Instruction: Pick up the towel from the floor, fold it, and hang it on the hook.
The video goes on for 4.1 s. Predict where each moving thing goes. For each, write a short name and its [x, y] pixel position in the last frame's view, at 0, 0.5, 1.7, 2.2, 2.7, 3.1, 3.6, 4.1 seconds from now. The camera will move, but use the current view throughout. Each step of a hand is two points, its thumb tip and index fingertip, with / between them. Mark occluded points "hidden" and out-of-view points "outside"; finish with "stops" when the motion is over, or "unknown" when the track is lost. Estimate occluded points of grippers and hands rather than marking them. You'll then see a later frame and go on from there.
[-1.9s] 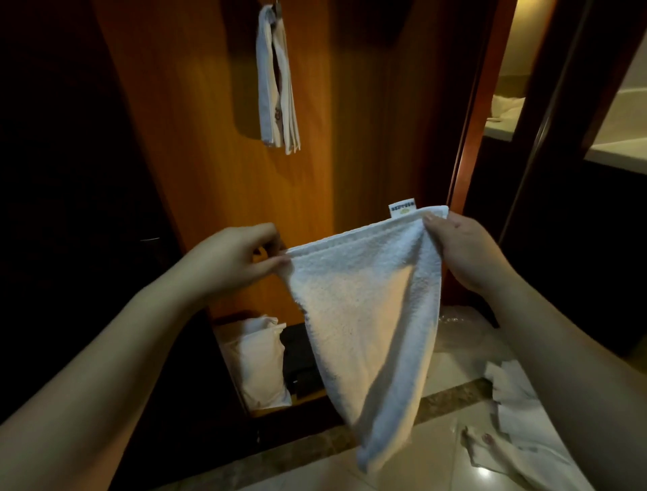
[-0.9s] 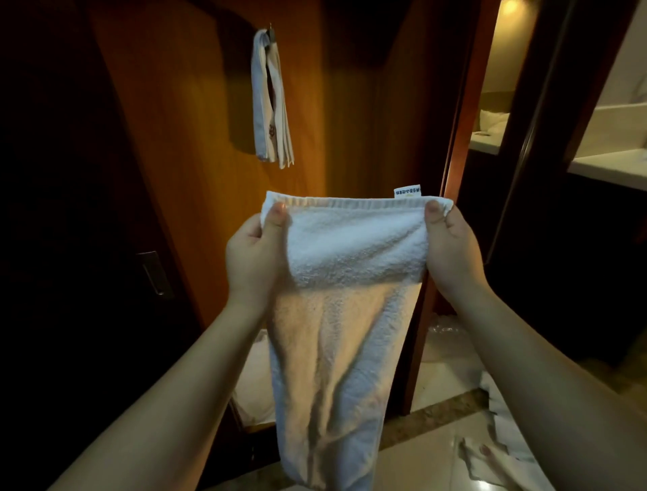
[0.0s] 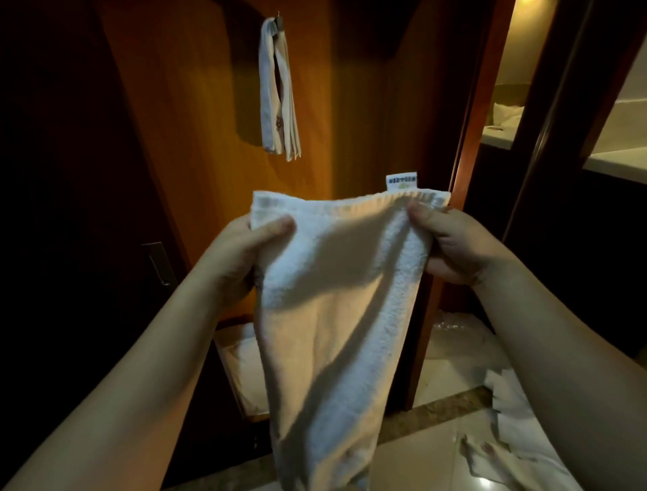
white towel with grey flower logo: [336, 322] [341, 336] [318, 384] [325, 352] [334, 335] [347, 326] [299, 306] [302, 305]
left hand: [296, 217]/[304, 219] [279, 231]/[288, 245] [301, 282]/[329, 281] [290, 258]/[345, 260] [312, 247]/[299, 233] [327, 232]/[330, 222] [301, 196]/[301, 196] [277, 174]/[288, 177]
right hand: [401, 205]/[381, 207] [390, 231]/[371, 234] [315, 284]/[288, 298] [328, 266]/[315, 263] [333, 210]/[308, 227] [347, 183]/[317, 189] [311, 296]/[317, 277] [302, 288]/[301, 267]

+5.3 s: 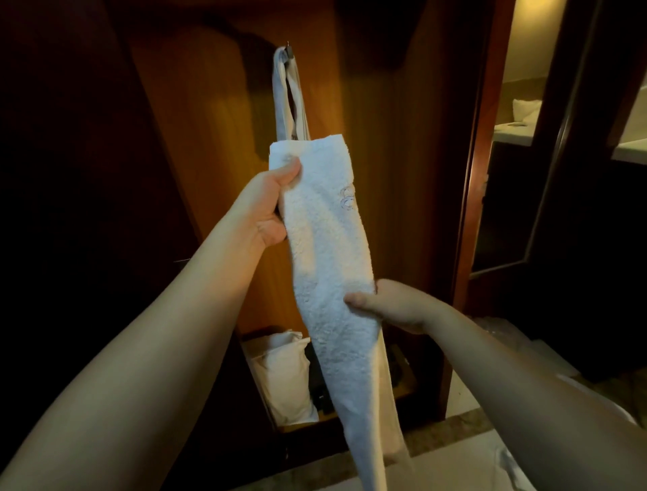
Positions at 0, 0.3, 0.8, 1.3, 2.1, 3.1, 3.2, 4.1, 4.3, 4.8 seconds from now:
white towel with grey flower logo: [337, 304] [331, 307] [335, 324] [357, 270] [376, 203] [348, 259] [349, 259] [357, 182] [336, 161] [310, 116]
left hand: [307, 167]/[309, 171] [306, 171]/[303, 176] [294, 192]/[289, 202] [308, 221]/[315, 232] [307, 314]/[307, 309] [212, 323]/[210, 317] [195, 328]/[205, 329] [303, 298]/[314, 296] [314, 232]/[355, 230] [251, 136]/[279, 134]
right hand: [338, 298]/[340, 301] [345, 327]/[333, 325] [342, 331]/[332, 346] [370, 212]/[346, 228] [418, 156]/[403, 172] [431, 211]/[418, 226] [426, 214]/[412, 227] [390, 156]/[369, 169] [364, 133]/[345, 149] [344, 83]/[333, 100]

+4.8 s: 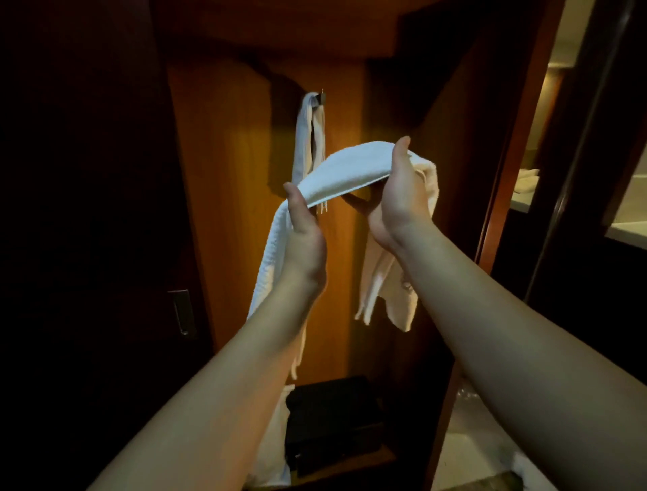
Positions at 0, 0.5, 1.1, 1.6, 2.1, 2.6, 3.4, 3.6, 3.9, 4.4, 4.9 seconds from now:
white towel with grey flower logo: [352, 168] [342, 106] [327, 70] [319, 93] [315, 150] [321, 155] [321, 162] stops
left hand: [294, 183]/[315, 180] [323, 85]/[321, 109] [303, 49]/[302, 70] [297, 85]/[306, 99] [274, 84]/[290, 91] [308, 114]/[326, 125] [370, 267]/[359, 255] [412, 330]/[403, 310] [492, 399]/[474, 381] outside/[579, 482] outside
right hand: [395, 143]/[378, 156] [379, 99]/[369, 115] [357, 56]/[350, 71] [350, 87]/[343, 98] [363, 97]/[344, 107] [339, 115]/[312, 126] [417, 267]/[417, 266] [463, 350]/[466, 333] [557, 452]/[562, 439] outside outside

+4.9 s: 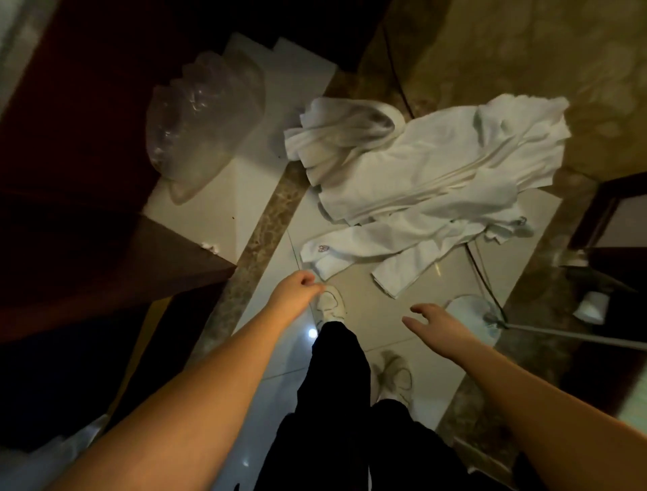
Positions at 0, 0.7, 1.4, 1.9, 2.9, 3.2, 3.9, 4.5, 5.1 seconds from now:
white towel with red flower logo: [420, 225] [403, 239] [413, 232] [386, 230] hidden hidden hidden hidden hidden
left hand: [322, 283]/[317, 279] [303, 264]/[303, 255] [313, 236]/[315, 236] [350, 218]/[340, 215] unknown
right hand: [403, 317]/[410, 309] [324, 274]/[325, 281] [366, 262]/[370, 279] [468, 171]/[454, 184] unknown

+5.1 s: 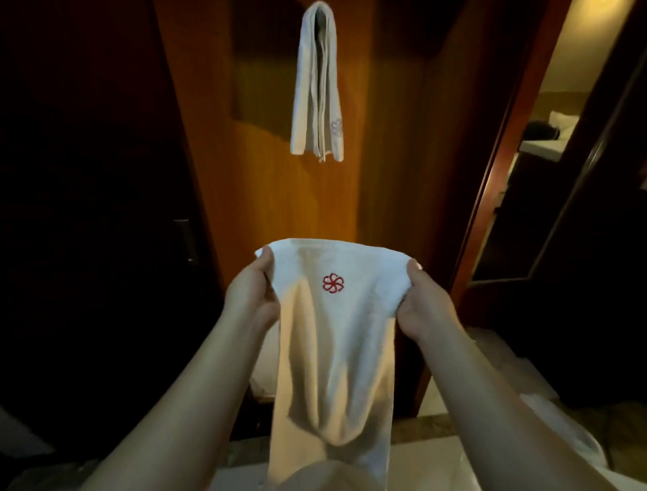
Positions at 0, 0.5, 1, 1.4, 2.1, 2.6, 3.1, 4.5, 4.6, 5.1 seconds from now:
white towel with red flower logo: [336, 364] [349, 382] [346, 352] [332, 353] [361, 338] [364, 324] [371, 324] [353, 336] [356, 338] [363, 351]
left hand: [276, 247]/[291, 254] [330, 270]/[347, 270] [332, 268]/[357, 268] [308, 264]/[346, 261] [313, 275]/[311, 263] [315, 250]/[307, 248] [318, 243]/[327, 242] [299, 222]/[295, 257] [317, 234]/[317, 249] [327, 236]/[334, 244]
right hand: [403, 264]/[390, 266] [375, 265]/[360, 261] [351, 270]/[350, 246] [341, 272]/[345, 241] [389, 228]/[370, 232] [442, 227]/[419, 225] [446, 213]/[420, 218] [444, 229]/[417, 230] [445, 228]/[419, 229] [452, 236]/[422, 242]

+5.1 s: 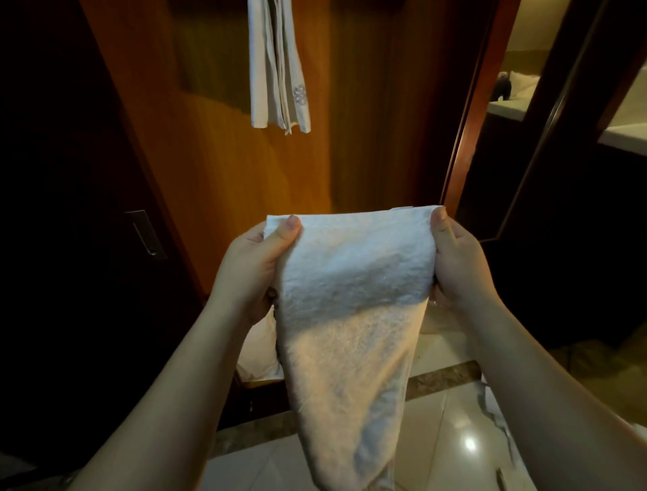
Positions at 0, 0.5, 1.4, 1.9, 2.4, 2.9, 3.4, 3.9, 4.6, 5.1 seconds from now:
white towel with red flower logo: [350, 334] [338, 325] [340, 360] [340, 335] [349, 321] [371, 318] [314, 293] [324, 268] [362, 263] [352, 282]
left hand: [300, 216]/[308, 224] [297, 232]/[307, 237] [321, 278]/[330, 276] [312, 261]/[344, 257] [308, 242]/[323, 236] [354, 242]/[357, 225] [315, 176]/[313, 180] [293, 139]/[300, 144] [339, 125]/[330, 133] [321, 127]/[307, 132]
right hand: [434, 203]/[401, 213] [401, 251]/[384, 237] [348, 283]/[332, 283] [344, 275]/[331, 262] [370, 221]/[361, 252] [361, 177]/[327, 182] [363, 251]/[323, 266] [346, 243]/[338, 246] [376, 273]/[356, 266] [373, 314]/[351, 303]

